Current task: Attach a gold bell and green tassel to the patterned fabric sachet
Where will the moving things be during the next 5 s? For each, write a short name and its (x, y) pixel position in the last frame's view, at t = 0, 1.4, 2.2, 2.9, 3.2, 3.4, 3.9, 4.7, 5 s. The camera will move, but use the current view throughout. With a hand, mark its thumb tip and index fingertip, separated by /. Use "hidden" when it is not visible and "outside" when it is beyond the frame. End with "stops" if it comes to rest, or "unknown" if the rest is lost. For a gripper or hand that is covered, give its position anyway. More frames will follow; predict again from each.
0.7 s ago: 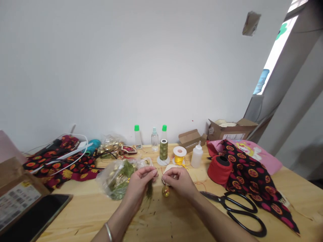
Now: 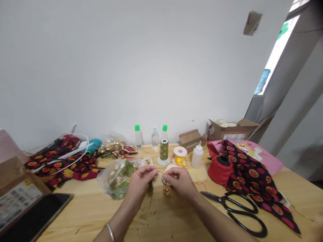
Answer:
gold bell: (167, 191) (168, 189) (165, 193) (167, 195) (169, 196) (166, 198) (164, 195) (161, 190) (162, 189)
green tassel: (150, 190) (151, 200) (154, 203) (163, 201) (154, 221) (147, 238) (145, 230) (148, 212) (150, 207)
left hand: (158, 170)/(156, 169) (166, 178)/(168, 176) (162, 205)/(166, 207) (170, 198)/(164, 194) (162, 200)/(164, 199) (161, 204)/(161, 205) (165, 198)/(167, 202) (161, 193)/(162, 197) (162, 191)/(162, 196)
right hand: (162, 175)/(163, 179) (163, 175)/(162, 174) (166, 170)/(168, 172) (164, 175)/(165, 176) (166, 173)/(166, 174) (165, 176)/(166, 177) (164, 195)/(164, 193) (162, 190)/(165, 191) (163, 185)/(164, 187)

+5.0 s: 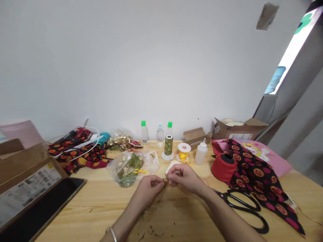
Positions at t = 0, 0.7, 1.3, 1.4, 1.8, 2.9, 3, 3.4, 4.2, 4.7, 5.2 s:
green tassel: (154, 196) (158, 186) stops
right hand: (167, 176)/(168, 178) (164, 180)/(160, 181) (167, 180)/(164, 183) (168, 180)/(166, 183) (167, 182)/(170, 184) (167, 183)/(169, 186) (168, 183)/(170, 186) (171, 183)/(172, 187) (168, 184)/(170, 188) (168, 183)/(168, 187) (169, 181)/(169, 185)

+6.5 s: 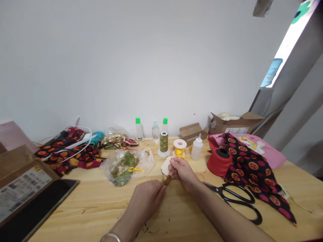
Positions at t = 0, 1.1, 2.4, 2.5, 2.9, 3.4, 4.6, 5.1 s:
gold bell: (167, 180) (166, 179) (164, 168) (164, 167) (163, 167) (162, 169) stops
green tassel: hidden (177, 212) (171, 196) (171, 197) (167, 192) (162, 190) (161, 195) (161, 195)
left hand: (163, 186)/(161, 196) (162, 187)/(166, 171) (167, 178)/(169, 163) (168, 178)/(168, 160) (165, 175)/(167, 165) (163, 174)/(167, 166) stops

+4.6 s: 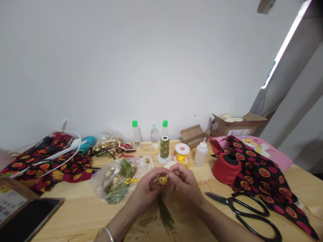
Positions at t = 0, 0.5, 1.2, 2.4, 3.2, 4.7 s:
gold bell: (163, 179) (163, 180) (164, 185) (160, 191) hidden (161, 190)
green tassel: (166, 215) (165, 215) (165, 222) (125, 222) hidden hidden
left hand: (167, 185)/(169, 173) (166, 185)/(169, 173) (167, 195)/(171, 178) (161, 189)/(153, 203) (157, 188)/(157, 196) (155, 188)/(157, 193)
right hand: (169, 172)/(170, 176) (172, 171)/(172, 174) (170, 171)/(172, 175) (163, 185)/(165, 186) (156, 183)/(154, 185) (164, 182)/(162, 187)

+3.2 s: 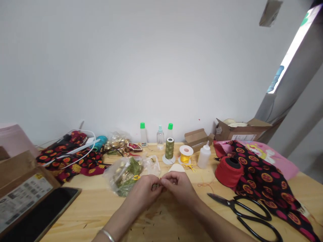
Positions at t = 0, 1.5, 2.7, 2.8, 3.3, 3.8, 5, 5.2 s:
left hand: (162, 185)/(162, 192) (161, 185)/(162, 190) (159, 189)/(161, 195) (159, 189)/(162, 197) (169, 192)/(169, 198) (169, 194)/(170, 199) (168, 194)/(173, 197) (169, 193)/(171, 200)
right hand: (161, 180)/(159, 182) (169, 180)/(167, 185) (164, 192)/(162, 190) (165, 192)/(161, 185) (174, 191)/(167, 185) (172, 194)/(168, 197) (170, 192)/(170, 199) (172, 189)/(170, 197)

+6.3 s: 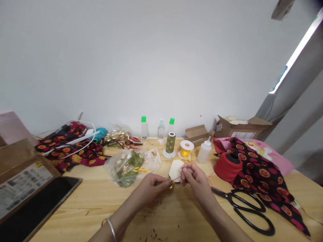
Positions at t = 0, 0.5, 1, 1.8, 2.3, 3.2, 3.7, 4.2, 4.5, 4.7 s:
green tassel: (158, 184) (160, 184) (160, 184) (162, 189) (161, 186) (158, 176) (147, 192) (158, 174) (157, 175) hidden
left hand: (172, 182)/(162, 193) (173, 184)/(172, 192) (175, 183)/(174, 192) (170, 186)/(167, 197) (168, 185)/(174, 191) (171, 178)/(171, 182) (169, 173)/(169, 174) (165, 170)/(166, 175) stops
right hand: (182, 167)/(183, 170) (184, 167)/(183, 169) (184, 170)/(183, 171) (185, 167)/(184, 169) (182, 170)/(182, 172) (170, 173)/(166, 173) (172, 187)/(166, 191) (169, 168)/(163, 171) (168, 165)/(165, 163) (168, 165)/(167, 162)

